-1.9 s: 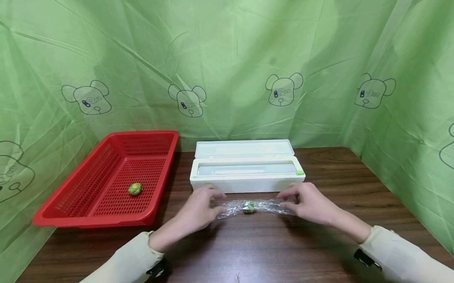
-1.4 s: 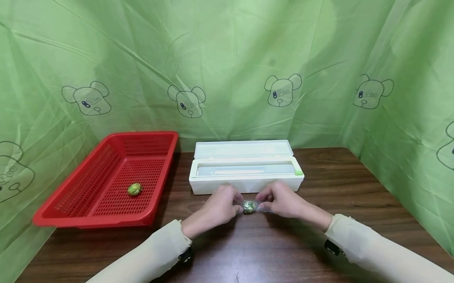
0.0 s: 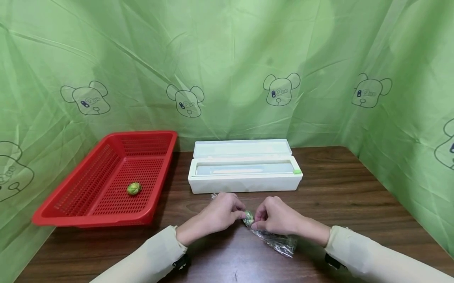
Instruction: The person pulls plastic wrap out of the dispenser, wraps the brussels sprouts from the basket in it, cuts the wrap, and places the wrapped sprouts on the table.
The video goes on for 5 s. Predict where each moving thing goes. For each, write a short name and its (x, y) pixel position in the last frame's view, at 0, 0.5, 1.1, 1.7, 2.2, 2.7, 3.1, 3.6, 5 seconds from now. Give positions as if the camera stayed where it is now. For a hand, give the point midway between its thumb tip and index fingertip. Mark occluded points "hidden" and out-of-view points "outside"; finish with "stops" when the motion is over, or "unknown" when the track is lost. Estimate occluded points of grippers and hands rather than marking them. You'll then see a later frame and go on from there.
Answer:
left hand: (245, 216) (247, 218) (246, 216) (249, 220) (250, 221) (250, 221) (248, 227) (246, 225) (243, 219)
right hand: (254, 231) (255, 231) (267, 229) (266, 240) (260, 222) (253, 212) (247, 213) (244, 213) (236, 207)

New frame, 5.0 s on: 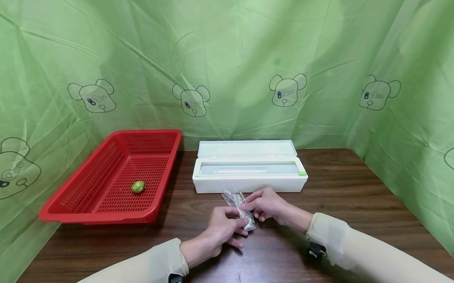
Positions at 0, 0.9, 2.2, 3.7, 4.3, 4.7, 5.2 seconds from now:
brussels sprout in plastic wrap: (248, 220) (246, 219) (248, 221) (250, 222) (251, 225) (250, 227) (252, 231)
right hand: (240, 208) (245, 207) (246, 212) (249, 215) (250, 208) (250, 217) (252, 233)

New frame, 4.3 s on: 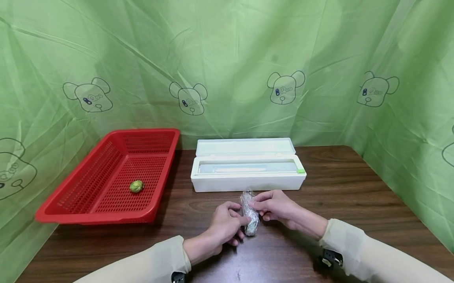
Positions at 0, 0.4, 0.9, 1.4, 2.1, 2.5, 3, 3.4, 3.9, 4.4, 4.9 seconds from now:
left hand: (246, 216) (249, 217) (248, 223) (247, 233) (247, 234) (245, 229) stops
right hand: (249, 206) (248, 215) (251, 231) (255, 230) (253, 231) (255, 229) (256, 231) (249, 225) stops

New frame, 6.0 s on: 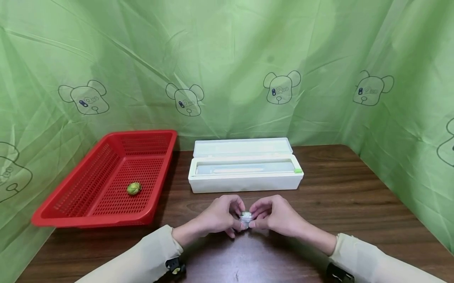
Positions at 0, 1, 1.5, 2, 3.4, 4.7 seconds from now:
brussels sprout in plastic wrap: (245, 219) (245, 217) (245, 217) (246, 216) (288, 206) (318, 192)
left hand: (243, 224) (245, 220) (245, 220) (245, 221) (257, 215) (285, 216)
right hand: (249, 222) (245, 221) (244, 221) (244, 221) (290, 207) (321, 192)

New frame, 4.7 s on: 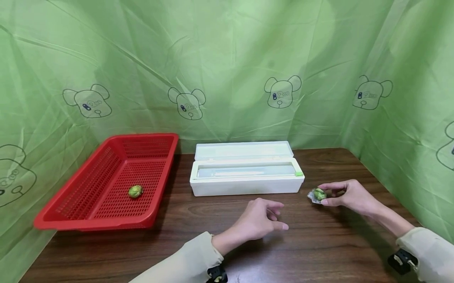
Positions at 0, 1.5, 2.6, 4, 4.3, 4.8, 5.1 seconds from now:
left hand: (286, 220) (297, 224) (238, 213) (208, 176) (208, 177) (208, 176) (208, 171)
right hand: (322, 196) (328, 190) (287, 213) (287, 178) (287, 178) (287, 174) (287, 170)

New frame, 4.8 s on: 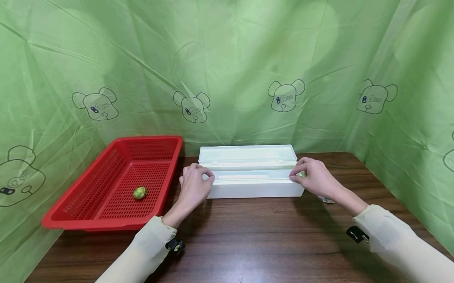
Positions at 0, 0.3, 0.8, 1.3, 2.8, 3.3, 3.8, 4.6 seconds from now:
clear plastic wrap sheet: (251, 176) (251, 172) (251, 170) (252, 171) (253, 168) (253, 167) (252, 165) (252, 159)
left hand: (212, 179) (211, 174) (212, 175) (215, 176) (211, 167) (210, 166) (209, 162) (207, 151)
right hand: (291, 178) (291, 173) (289, 167) (289, 166) (293, 164) (294, 162) (294, 158) (298, 150)

